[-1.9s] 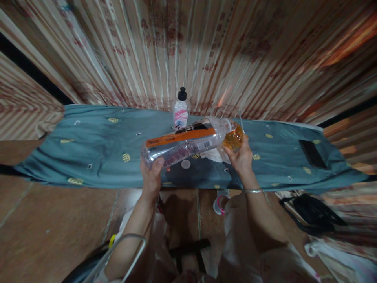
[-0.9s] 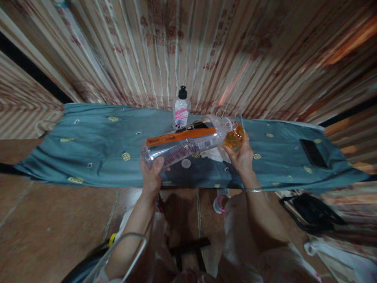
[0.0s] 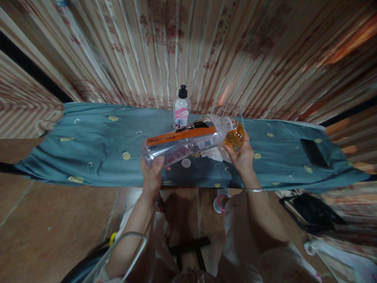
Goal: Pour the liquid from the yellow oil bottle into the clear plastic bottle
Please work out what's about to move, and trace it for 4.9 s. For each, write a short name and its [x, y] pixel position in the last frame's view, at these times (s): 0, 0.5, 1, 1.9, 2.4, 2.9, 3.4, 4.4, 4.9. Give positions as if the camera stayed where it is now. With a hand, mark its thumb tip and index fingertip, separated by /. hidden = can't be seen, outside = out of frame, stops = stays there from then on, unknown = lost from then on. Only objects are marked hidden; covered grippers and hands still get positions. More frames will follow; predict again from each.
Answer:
large clear bottle with orange label: [186, 141] [186, 141] [186, 141] [185, 142] [184, 142] [185, 142] [190, 141] [198, 139] [198, 138]
left hand: [163, 156]/[153, 135] [163, 155]/[155, 138] [164, 155]/[155, 137] [163, 155]/[153, 136] [163, 154]/[154, 138] [163, 153]/[154, 138] [166, 149]/[164, 144] [172, 144]/[177, 139] [173, 143]/[177, 138]

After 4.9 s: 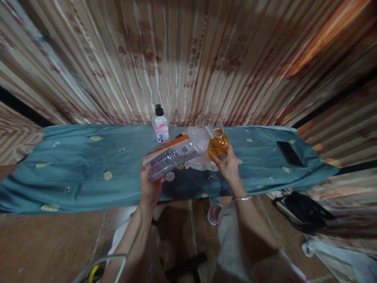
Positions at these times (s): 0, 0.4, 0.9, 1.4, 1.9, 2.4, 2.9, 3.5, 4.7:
large clear bottle with orange label: [176, 153] [173, 154] [170, 155] [169, 153] [170, 149] [167, 152] [169, 151] stops
left hand: [150, 162]/[157, 155] [146, 162]/[153, 157] [141, 162]/[148, 159] [141, 158]/[146, 153] [142, 152]/[147, 148] [137, 157]/[141, 153] [139, 157]/[141, 150] [142, 161]/[139, 151] [142, 160]/[141, 152]

